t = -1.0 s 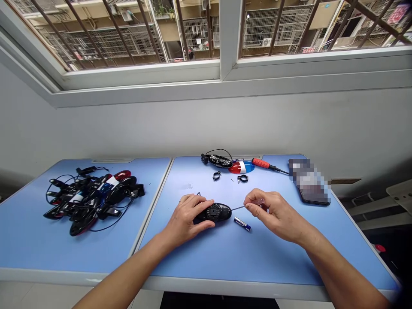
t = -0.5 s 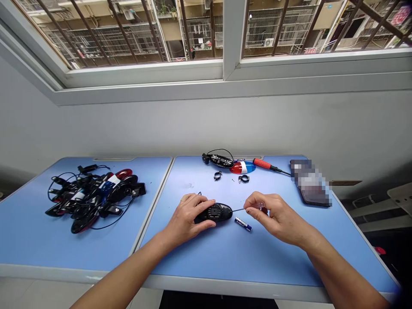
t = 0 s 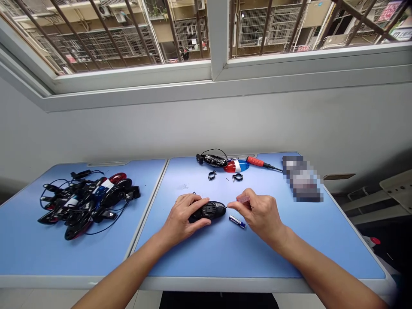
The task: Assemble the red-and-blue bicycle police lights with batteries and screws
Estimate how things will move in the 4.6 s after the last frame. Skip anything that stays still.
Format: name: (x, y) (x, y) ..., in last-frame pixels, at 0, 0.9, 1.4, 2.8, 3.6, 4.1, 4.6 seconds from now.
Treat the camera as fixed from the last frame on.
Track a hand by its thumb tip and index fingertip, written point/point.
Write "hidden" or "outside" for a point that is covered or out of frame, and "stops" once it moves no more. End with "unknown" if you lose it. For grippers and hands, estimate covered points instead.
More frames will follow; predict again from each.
small clear-handled screwdriver: (239, 203) (240, 200) (238, 202) (231, 193) (239, 194) (240, 199) (242, 205)
left hand: (209, 219)/(210, 200) (210, 219)/(210, 200) (209, 219)/(210, 200) (196, 212)/(187, 219) (203, 220)/(215, 195) (204, 216)/(213, 195) (205, 215)/(212, 192)
right hand: (229, 202)/(238, 203) (232, 194)/(244, 204) (235, 202)/(231, 207) (232, 198)/(227, 194) (239, 199)/(235, 198) (243, 213)/(240, 210) (235, 183)/(234, 185)

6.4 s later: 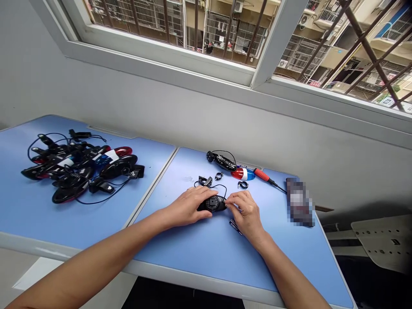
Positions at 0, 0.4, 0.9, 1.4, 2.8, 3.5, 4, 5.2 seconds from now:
small clear-handled screwdriver: hidden hidden hidden hidden hidden (246, 198) (247, 202) (241, 206)
left hand: (210, 213)/(220, 195) (210, 213)/(220, 195) (209, 214)/(220, 194) (209, 212)/(219, 192) (214, 214)/(216, 204) stops
right hand: (228, 202)/(224, 204) (228, 201)/(224, 202) (229, 202)/(226, 205) (231, 200)/(229, 203) (223, 215)/(217, 211) (249, 203)/(250, 204) (247, 200)/(249, 200) (242, 208)/(233, 208)

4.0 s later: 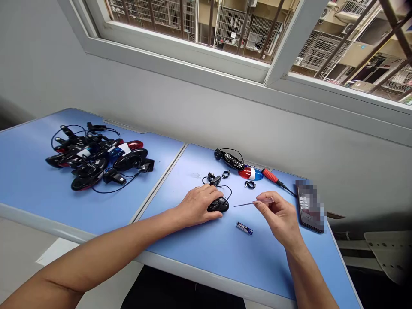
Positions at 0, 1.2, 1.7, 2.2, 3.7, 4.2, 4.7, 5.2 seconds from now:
assembled bicycle light with black back and cable: (216, 204) (218, 206) (218, 206) (217, 204) (217, 205) (218, 204) (221, 205) (225, 203)
small clear-handled screwdriver: (255, 203) (249, 207) (249, 207) (249, 205) (246, 209) (249, 205) (250, 208) (242, 199)
left hand: (220, 213)/(223, 199) (219, 215)/(223, 200) (220, 215)/(223, 200) (220, 214)/(222, 198) (220, 214)/(222, 199) (220, 214)/(223, 199) (222, 217)/(227, 200) (231, 211)/(228, 199)
right hand: (256, 201)/(257, 201) (250, 208)/(240, 208) (246, 206)/(245, 210) (248, 203)/(248, 206) (243, 208)/(242, 209) (247, 205)/(244, 211) (239, 202)/(247, 213) (233, 190)/(236, 202)

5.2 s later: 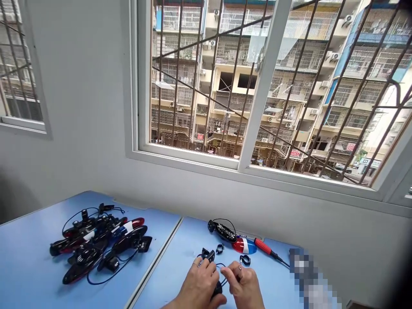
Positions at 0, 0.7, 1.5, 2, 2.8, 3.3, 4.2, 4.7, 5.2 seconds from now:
assembled bicycle light with black back and cable: (216, 288) (214, 287) (210, 296) (213, 297) (210, 298) stops
left hand: (224, 300)/(219, 282) (217, 290)/(214, 285) (218, 303)/(215, 291) outside/(218, 289) outside/(215, 289) outside/(216, 289) outside/(217, 286) stops
right hand: (222, 264)/(227, 282) (229, 270)/(227, 259) (238, 273)/(235, 273) (240, 270)/(235, 262) (235, 273)/(233, 280) (232, 275)/(233, 282) (230, 268)/(240, 282) (228, 272)/(240, 283) (228, 272)/(233, 281)

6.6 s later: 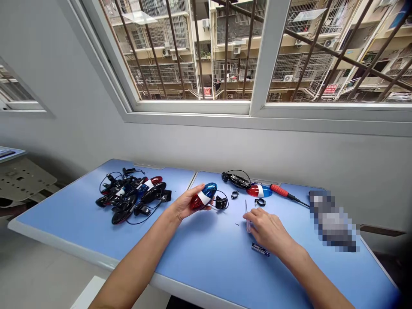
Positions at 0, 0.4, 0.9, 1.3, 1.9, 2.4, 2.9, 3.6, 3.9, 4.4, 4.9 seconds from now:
assembled bicycle light with black back and cable: (203, 197) (204, 196) (234, 225) (235, 229) (229, 232) stops
small clear-handled screwdriver: (247, 216) (251, 224) (257, 219) (271, 214) (256, 210) (255, 216) (259, 219) stops
black ring clamp: (234, 195) (234, 195) (234, 195) (234, 195) (236, 192) (220, 187) (207, 186) (203, 185) (202, 185) (205, 189) (202, 190)
black light base with cable: (239, 181) (239, 181) (239, 181) (239, 181) (239, 181) (239, 181) (242, 181) (230, 194) (247, 185) (245, 195) (247, 198)
left hand: (207, 184)/(210, 191) (208, 183)/(214, 189) (231, 235)/(244, 229) (237, 238)/(243, 226) (236, 197)/(235, 191) (224, 188)/(220, 187) (209, 186)/(208, 185) (205, 185)/(204, 184) (205, 185)/(205, 184) (209, 188)/(209, 186) (205, 191)/(207, 185)
right hand: (253, 225)/(246, 221) (261, 226)/(251, 229) (264, 229)/(257, 226) (275, 217)/(265, 216) (255, 208)/(257, 207) (256, 218)/(252, 215) (245, 189)/(243, 174) (229, 196)/(218, 181) (244, 175)/(234, 171) (237, 185)/(230, 183) (267, 207)/(258, 198)

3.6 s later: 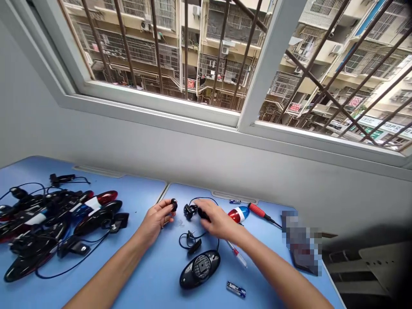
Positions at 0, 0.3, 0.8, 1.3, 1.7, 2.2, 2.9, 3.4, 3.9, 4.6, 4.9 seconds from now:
assembled bicycle light with black back and cable: (200, 269) (200, 269) (200, 269) (200, 269) (200, 269) (200, 269) (200, 269) (200, 269) (197, 275) (186, 275) (186, 275)
black ring clamp: (174, 205) (173, 205) (176, 210) (173, 211) (173, 217) hidden hidden (199, 218) hidden hidden hidden
black ring clamp with bolt: (238, 227) (238, 227) (238, 227) (238, 227) (237, 233) (245, 233) (251, 233) stops
black light base with cable: (206, 214) (226, 204) (222, 216) (225, 221) (225, 221) (224, 224) (219, 221) stops
red, white and blue light cover: (238, 214) (238, 214) (238, 214) (238, 214) (238, 214) (238, 214) (238, 214) (238, 214) (238, 214) (237, 215) (247, 210)
left hand: (177, 205)/(176, 202) (177, 206)/(176, 202) (181, 209)/(182, 205) (176, 213)/(179, 204) (186, 213)/(184, 213) (213, 218)/(231, 214) (209, 218)/(226, 211) (210, 225)/(209, 227) (182, 282)/(199, 267) (199, 232)/(210, 220) (206, 216)/(218, 208)
right hand: (205, 219)/(193, 200) (224, 194)/(213, 187) (215, 205)/(208, 201) (245, 231)/(236, 220) (237, 245)/(230, 237) (246, 239)/(242, 230) (253, 237)/(248, 228) (251, 237)/(247, 227) (228, 250)/(219, 247) (245, 220)/(231, 211) (248, 217)/(240, 203)

